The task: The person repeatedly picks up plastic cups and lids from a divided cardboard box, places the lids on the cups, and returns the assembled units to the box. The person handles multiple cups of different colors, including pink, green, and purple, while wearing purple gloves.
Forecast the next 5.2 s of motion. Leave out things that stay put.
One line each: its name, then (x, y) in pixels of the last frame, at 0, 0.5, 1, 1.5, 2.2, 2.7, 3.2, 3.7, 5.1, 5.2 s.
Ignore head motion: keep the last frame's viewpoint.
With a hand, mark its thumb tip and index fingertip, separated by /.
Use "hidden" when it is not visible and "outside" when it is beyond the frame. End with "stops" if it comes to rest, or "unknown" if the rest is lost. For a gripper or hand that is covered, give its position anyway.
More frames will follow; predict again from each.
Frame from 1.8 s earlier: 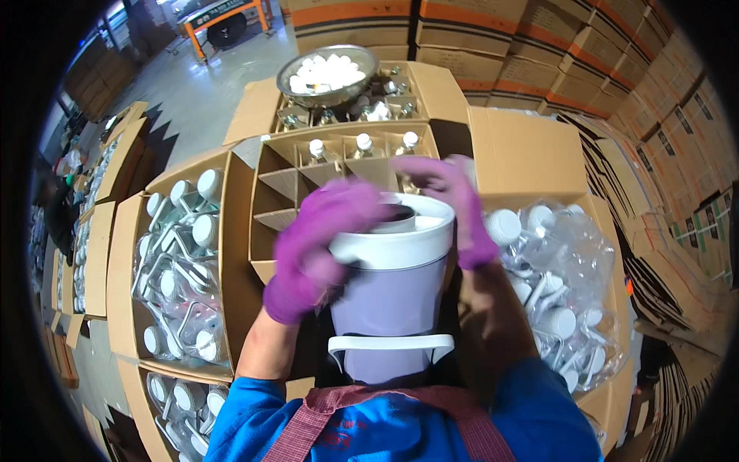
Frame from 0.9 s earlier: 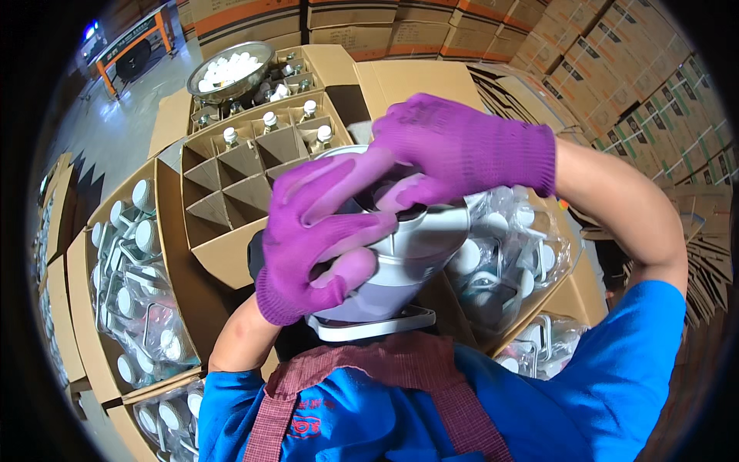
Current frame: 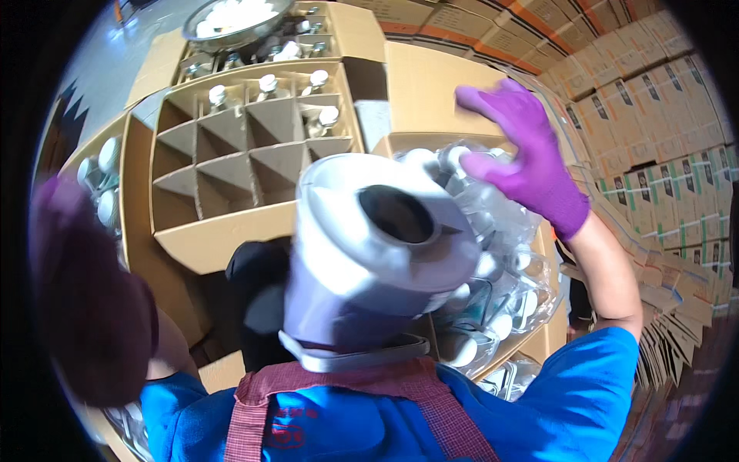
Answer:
purple thermos shell: (358, 295) (358, 295) (298, 268) (475, 404) (523, 392) (528, 363) hidden hidden hidden hidden
gray thermos base cap with black plug: (390, 225) (390, 225) (325, 202) hidden hidden hidden hidden hidden hidden hidden
clear plastic bag: (497, 214) (396, 126) (271, 191) (459, 356) (527, 386) (531, 363) hidden hidden hidden hidden
pink thermos shell: hidden hidden hidden outside (520, 425) (516, 403) (510, 402) (505, 452) (294, 140) (297, 151)
gray thermos base cap with black plug: hidden hidden hidden hidden hidden hidden hidden outside (295, 87) (298, 95)
clear plastic bag: hidden hidden hidden hidden hidden hidden (518, 410) (441, 294) (164, 127) (164, 127)
left hand: (139, 262)/(187, 161) (343, 124)/(347, 99) (266, 350)/(249, 317) (434, 436)/(472, 440) (398, 301)/(416, 291) (401, 303)/(417, 290) (393, 306)/(406, 294) (317, 235)/(338, 179) (254, 81)/(276, 73) (256, 135)/(280, 78)
right hand: (458, 160)/(465, 95) (423, 168)/(415, 161) (314, 390)/(315, 374) (456, 409)/(442, 404) (544, 403)/(550, 403) (511, 386)/(531, 388) (529, 412)/(542, 406) (579, 436)/(578, 419) (343, 117)/(323, 90) (349, 111)/(332, 93)

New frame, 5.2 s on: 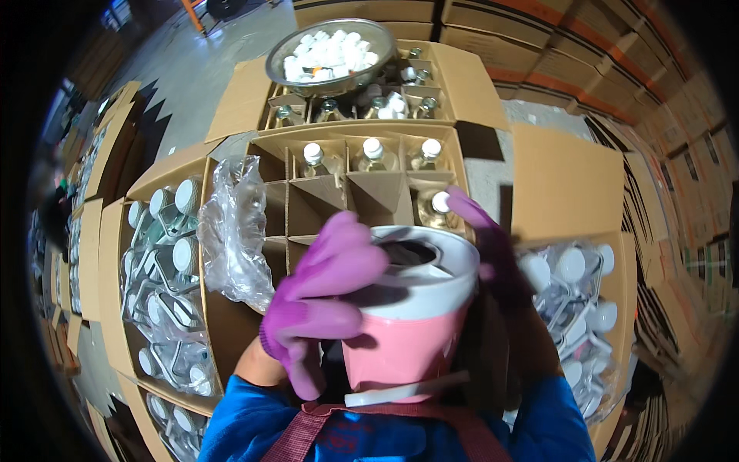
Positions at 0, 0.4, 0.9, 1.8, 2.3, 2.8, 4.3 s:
pink thermos shell: (402, 341) (412, 298) (387, 388) stops
gray thermos base cap with black plug: (406, 268) (418, 188) (381, 267) (401, 223) (436, 150) (385, 176) (378, 175)
silver glass thermos liner: (316, 162) (310, 168) (322, 163) (387, 365) stops
left hand: (356, 355)/(381, 247) (320, 131)/(308, 116) (312, 223)/(349, 186) (342, 230)/(375, 188) (426, 236)/(433, 131) (323, 216)/(360, 153) (359, 270)/(335, 145)
right hand: (463, 257)/(440, 212) (435, 206)/(441, 184) (437, 147)/(399, 148) (393, 241)/(386, 211) (443, 159)/(438, 133) (362, 234)/(397, 124) (379, 185)/(392, 126)

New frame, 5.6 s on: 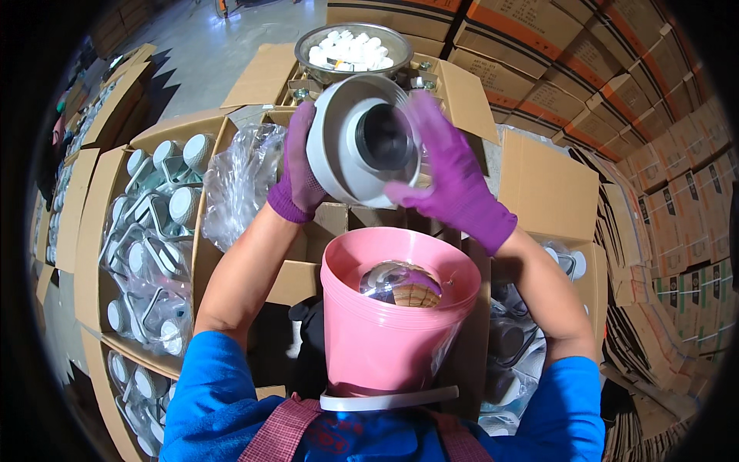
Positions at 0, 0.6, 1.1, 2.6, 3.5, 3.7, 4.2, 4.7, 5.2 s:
gray thermos base cap with black plug: (364, 141) (359, 144) (361, 151) (385, 126) (389, 134) (370, 140) (372, 154) (376, 162) (449, 133)
left hand: (304, 100)/(359, 99) (313, 103)/(363, 104) (311, 110)/(351, 111) (371, 143)/(385, 90) (333, 124)/(368, 104) (314, 112)/(361, 104) (323, 117)/(374, 116) (335, 104)/(382, 111) (346, 151)/(365, 99)
right hand: (384, 174)/(410, 100) (370, 173)/(379, 94) (381, 190)/(357, 129) (395, 148)/(392, 109) (415, 148)/(419, 106) (391, 177)/(380, 94) (386, 200)/(377, 116) (402, 186)/(352, 164) (457, 135)/(437, 110)

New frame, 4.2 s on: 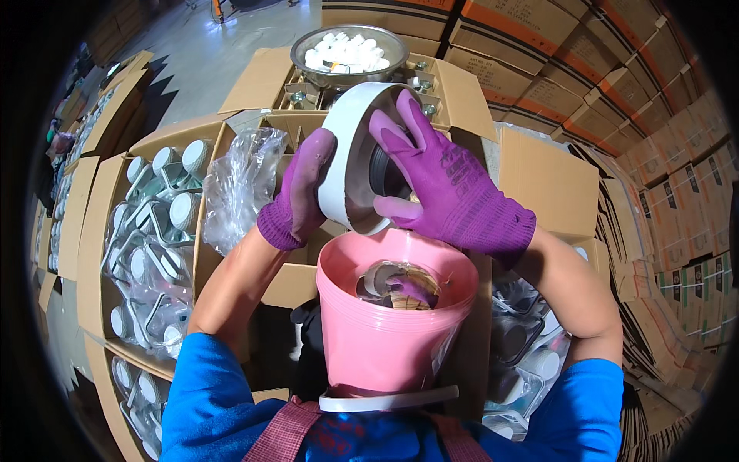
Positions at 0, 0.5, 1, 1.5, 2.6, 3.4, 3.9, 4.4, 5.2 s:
pink thermos shell: (393, 321) (393, 321) (393, 321) (393, 321) (406, 354) (380, 371) (398, 386) (384, 392) (399, 293)
gray thermos base cap with black plug: (367, 157) (372, 165) (445, 133) (495, 162) (414, 282) (398, 288) (433, 281) (405, 287) (424, 226)
clear plastic bag: (242, 191) (242, 191) (242, 191) (242, 191) (242, 191) (242, 191) (242, 191) (242, 191) (250, 211)
left hand: (318, 121)/(369, 118) (330, 108)/(377, 113) (342, 154)/(360, 101) (377, 208)/(411, 138) (378, 358)/(385, 268) (328, 250)/(347, 192) (355, 267)/(373, 213) (361, 281)/(379, 242) (289, 145)/(268, 141)
right hand: (383, 203)/(372, 118) (398, 188)/(348, 168) (453, 135)/(432, 111) (501, 160)/(467, 125) (489, 253)/(422, 216) (494, 252)/(442, 206) (510, 214)/(452, 202) (511, 219)/(442, 213) (417, 210)/(423, 204)

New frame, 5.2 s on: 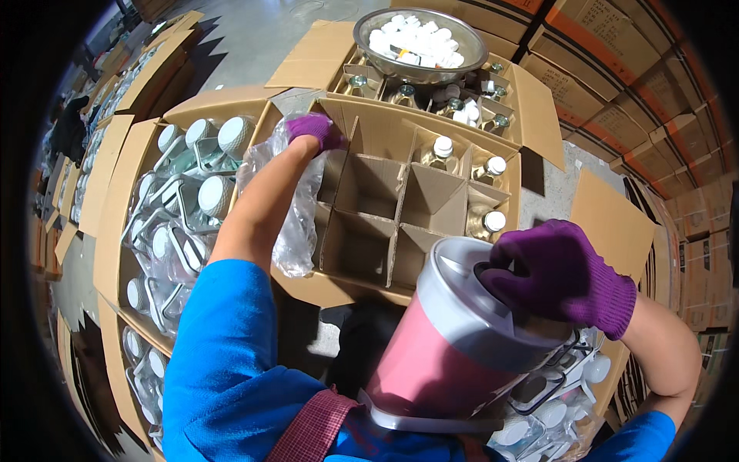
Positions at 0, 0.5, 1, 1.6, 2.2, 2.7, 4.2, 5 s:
pink thermos shell: (445, 364) (412, 403) (395, 394) outside outside outside outside (543, 455)
gray thermos base cap with black plug: (491, 300) (445, 325) (465, 333) (565, 436) outside outside (644, 409) hidden
clear plastic bag: (289, 202) (407, 187) (410, 292) outside outside outside outside (527, 461)
purple thermos shell: hidden hidden hidden outside outside (506, 429) (434, 187) (526, 381)
gray thermos base cap with black plug: hidden hidden hidden hidden hidden hidden (526, 146) (586, 348)
clear plastic bag: hidden hidden hidden outside outside (495, 429) (563, 431) (578, 389)
left hand: (341, 133)/(317, 124) (349, 276)/(372, 244) (332, 407)/(335, 394) (498, 460)/(506, 450) outside (518, 446)/(523, 430) (327, 242)/(312, 219) (563, 395)/(569, 372)
right hand: (488, 279)/(493, 265) (441, 210)/(440, 195) outside outside outside unknown

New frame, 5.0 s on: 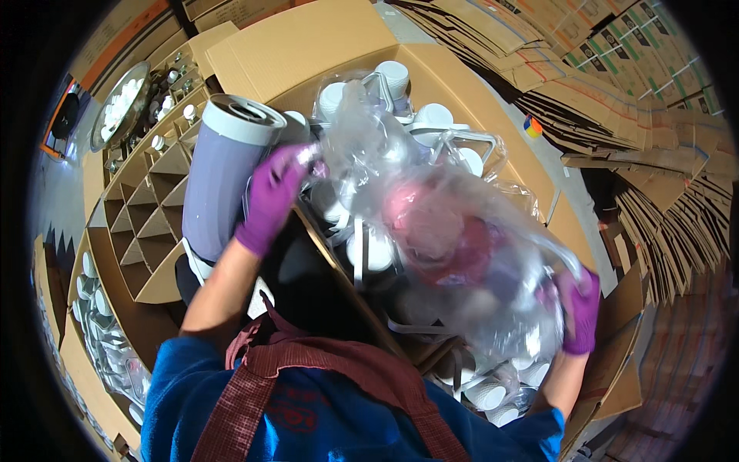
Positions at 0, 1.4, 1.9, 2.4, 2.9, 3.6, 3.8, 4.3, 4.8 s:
purple thermos shell: (222, 191) (157, 304) (151, 240) (139, 213) (231, 231) (168, 270) (163, 289) (180, 253) (180, 253)
gray thermos base cap with black plug: (245, 118) (87, 279) (101, 186) (104, 162) (179, 146) (88, 234) (122, 199) (176, 159) (84, 152)
clear plastic bag: (364, 144) (444, 183) stops
silver glass thermos liner: hidden (162, 142) (162, 142) (162, 142) (158, 146) (60, 192) (91, 229) (149, 232) (149, 232)
left hand: (299, 162)/(303, 144) (146, 347)/(131, 312) (104, 210)/(117, 179) (113, 196)/(102, 162) (156, 120)/(154, 116) (67, 195)/(53, 147) (57, 200)/(77, 168) (111, 160)/(123, 145) (130, 182)/(119, 138)
right hand: (553, 278)/(549, 276) (145, 172)/(148, 186) (158, 139)/(161, 139) (143, 130)/(146, 128) (219, 113)/(208, 126) (138, 102)/(131, 129) (138, 188)/(142, 180) (193, 171)/(179, 151) (151, 124)/(146, 96)

